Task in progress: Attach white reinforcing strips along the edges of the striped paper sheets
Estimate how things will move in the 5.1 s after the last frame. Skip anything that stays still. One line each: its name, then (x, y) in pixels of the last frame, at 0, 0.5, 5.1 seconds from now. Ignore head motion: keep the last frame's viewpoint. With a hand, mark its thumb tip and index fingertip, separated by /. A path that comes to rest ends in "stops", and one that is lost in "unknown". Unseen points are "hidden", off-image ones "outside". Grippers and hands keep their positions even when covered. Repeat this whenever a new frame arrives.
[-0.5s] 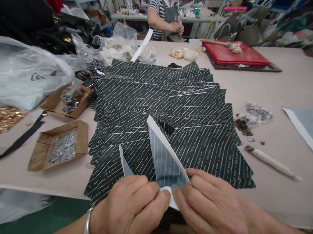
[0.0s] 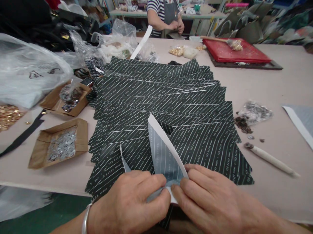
left hand: (160, 198)/(164, 199) (159, 199)/(164, 212) unknown
right hand: (185, 198)/(183, 203) (186, 209)/(177, 204) (182, 53)/(183, 55)

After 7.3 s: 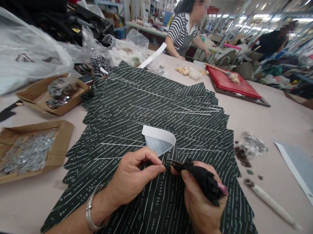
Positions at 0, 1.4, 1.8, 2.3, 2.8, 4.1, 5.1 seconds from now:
dark green striped sheet with white edge strip: (159, 195) (166, 182) (164, 182) (193, 220) (162, 218) hidden hidden
pink thread snips wrapped in black cloth: (198, 175) (191, 173) (191, 160) (192, 164) (202, 158) (177, 199) (184, 193)
left hand: (162, 167)/(160, 169) (159, 169)/(164, 174) (156, 159)/(161, 159) (167, 179)/(174, 177) (161, 166)/(162, 161) (176, 208)/(172, 185) (168, 181)/(171, 182)
right hand: (182, 172)/(190, 170) (176, 169)/(181, 169) (188, 157)/(186, 158) (182, 168)/(189, 157) (196, 161)/(198, 153) outside/(196, 176) (231, 211)/(209, 198)

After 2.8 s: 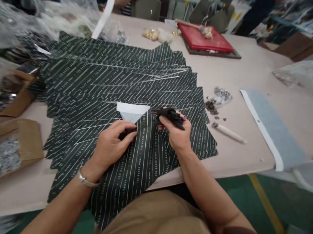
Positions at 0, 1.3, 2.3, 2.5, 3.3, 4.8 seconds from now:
dark green striped sheet with white edge strip: (134, 162) (128, 195) stops
pink thread snips wrapped in black cloth: (169, 116) (140, 150) (145, 143) (143, 142) (137, 149) (134, 165)
left hand: (135, 132)/(136, 128) (127, 146)/(134, 137) (118, 131)/(131, 135) (126, 137)/(136, 139) (137, 149)/(140, 146) (135, 176)/(135, 162)
right hand: (160, 118)/(163, 112) (138, 168)/(149, 123) (171, 136)/(162, 137) (166, 138)/(160, 129) (140, 159)/(125, 148) (138, 168)/(135, 169)

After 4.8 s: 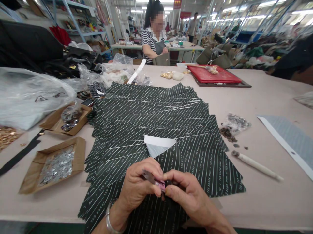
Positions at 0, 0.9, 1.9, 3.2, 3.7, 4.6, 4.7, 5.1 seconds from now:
pink thread snips wrapped in black cloth: (160, 185) (166, 179) (164, 171) (167, 176) (162, 174) (165, 170) stops
left hand: (164, 193)/(161, 181) (164, 171)/(162, 174) (168, 173)/(166, 171) (169, 169)/(162, 171) (163, 181)/(163, 174) (162, 178)/(164, 167) (162, 179)/(164, 168) (163, 179)/(165, 170)
right hand: (164, 188)/(159, 190) (168, 173)/(164, 180) (165, 173)/(157, 171) (166, 170)/(166, 174) (164, 170)/(166, 176) (164, 171)/(161, 167) (164, 171)/(161, 169) (164, 170)/(161, 171)

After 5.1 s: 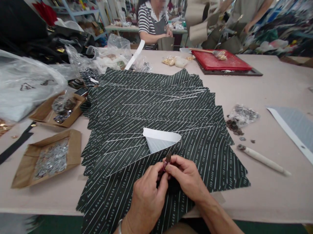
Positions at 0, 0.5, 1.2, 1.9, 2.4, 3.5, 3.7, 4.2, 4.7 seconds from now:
dark green striped sheet with white edge strip: (167, 205) (167, 205) (167, 205) (167, 205) (167, 205) (167, 205) (167, 205) (130, 189) (144, 178)
pink thread snips wrapped in black cloth: (165, 166) (165, 168) (165, 170) (160, 171) (159, 170) (170, 170) (184, 168) (211, 170) (211, 156)
left hand: (164, 174)/(166, 165) (165, 175)/(169, 169) (164, 174)/(166, 170) (158, 172)/(157, 170) (155, 175)/(156, 176) (159, 165)/(158, 164) (143, 169)/(140, 152) (136, 167)/(137, 168) (151, 167)/(148, 172)
right hand: (165, 166)/(162, 166) (167, 166)/(168, 169) (165, 166)/(168, 171) (164, 169)/(158, 170) (161, 168)/(157, 173) (166, 169)/(163, 163) (174, 161)/(171, 160) (195, 165)/(194, 164) (191, 152)/(194, 155)

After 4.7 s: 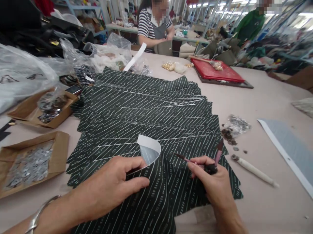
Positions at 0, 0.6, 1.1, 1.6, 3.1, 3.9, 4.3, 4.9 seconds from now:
dark green striped sheet with white edge strip: (139, 198) (120, 188) (93, 198) (81, 217) hidden (141, 180) (142, 179) (145, 178)
pink thread snips wrapped in black cloth: (208, 167) (193, 161) (201, 159) (190, 164) (243, 155) (193, 158) (187, 161) (187, 162)
left hand: (146, 180)/(142, 185) (111, 163)/(114, 157) (116, 173)/(121, 171) (117, 165)/(107, 183) (137, 199)/(173, 154) (154, 163)/(155, 164) unknown
right hand: (188, 162)/(190, 164) (183, 159)/(185, 164) (180, 153)/(182, 157) (170, 163)/(168, 161) (222, 155)/(220, 150) (180, 155)/(182, 151) (171, 160)/(174, 162) unknown

